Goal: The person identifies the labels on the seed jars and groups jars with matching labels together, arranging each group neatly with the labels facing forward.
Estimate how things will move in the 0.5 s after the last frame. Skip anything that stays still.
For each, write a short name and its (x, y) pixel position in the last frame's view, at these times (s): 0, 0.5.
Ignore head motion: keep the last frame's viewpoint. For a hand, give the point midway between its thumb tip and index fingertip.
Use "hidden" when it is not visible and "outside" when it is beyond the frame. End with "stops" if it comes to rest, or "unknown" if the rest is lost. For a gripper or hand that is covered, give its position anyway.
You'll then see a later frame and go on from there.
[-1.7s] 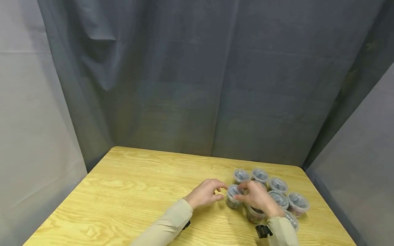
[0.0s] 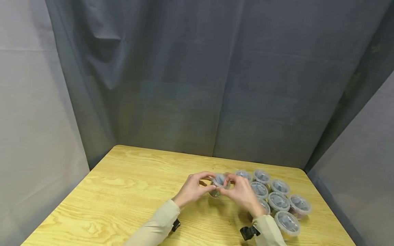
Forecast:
clear seed jar with teal label: (218, 184) (213, 176)
left hand: (222, 180) (216, 174)
right hand: (227, 186) (225, 178)

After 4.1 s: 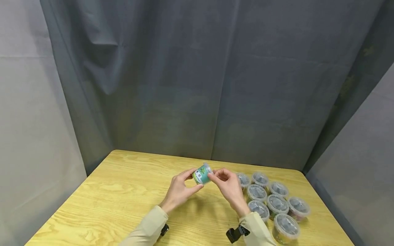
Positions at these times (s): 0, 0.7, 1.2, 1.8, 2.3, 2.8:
clear seed jar with teal label: (203, 174) (203, 176) (196, 180) (183, 175) (173, 169) (166, 167)
left hand: (207, 176) (206, 176) (201, 172) (187, 172) (176, 168) (170, 166)
right hand: (217, 175) (215, 174) (207, 177) (193, 172) (181, 167) (176, 166)

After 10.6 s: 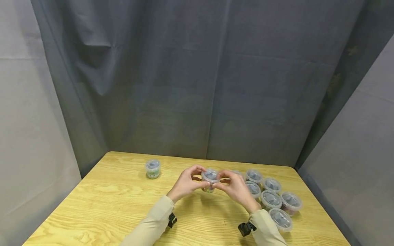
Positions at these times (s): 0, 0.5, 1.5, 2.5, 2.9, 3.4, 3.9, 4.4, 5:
clear seed jar with purple label: (210, 180) (203, 175) (199, 174) (197, 175) (198, 174) (197, 174) (197, 173) (196, 174) (190, 174)
left hand: (213, 176) (205, 173) (203, 176) (200, 176) (200, 175) (200, 175) (200, 175) (198, 176) (192, 173)
right hand: (220, 181) (213, 176) (210, 175) (211, 176) (212, 176) (211, 175) (212, 174) (210, 174) (203, 175)

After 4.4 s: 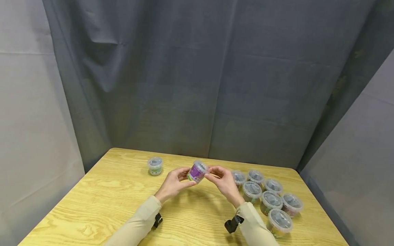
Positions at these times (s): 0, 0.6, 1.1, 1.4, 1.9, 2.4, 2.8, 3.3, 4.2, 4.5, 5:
clear seed jar with purple label: (197, 172) (192, 172) (182, 177) (175, 179) (161, 180) (151, 181) (149, 179) stops
left hand: (200, 174) (193, 171) (186, 173) (178, 177) (163, 181) (152, 182) (151, 180) (150, 179) (150, 179) (152, 178) (159, 169)
right hand: (212, 172) (204, 173) (192, 177) (184, 178) (172, 180) (162, 179) (161, 178) (160, 177) (161, 177) (162, 176) (174, 174)

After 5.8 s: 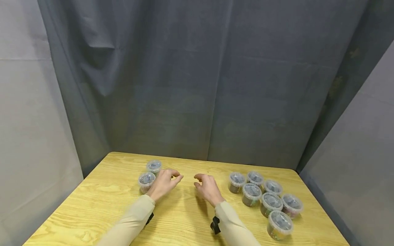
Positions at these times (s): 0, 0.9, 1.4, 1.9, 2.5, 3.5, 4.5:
clear seed jar with yellow label: (236, 182) (236, 182) (236, 182) (236, 182) (234, 182) (218, 172) (206, 174)
left hand: (189, 175) (217, 182) (227, 182) (236, 182) (234, 180) (224, 170) (213, 170)
right hand: (200, 178) (238, 170) (245, 173) (241, 180) (237, 179) (227, 171) (218, 173)

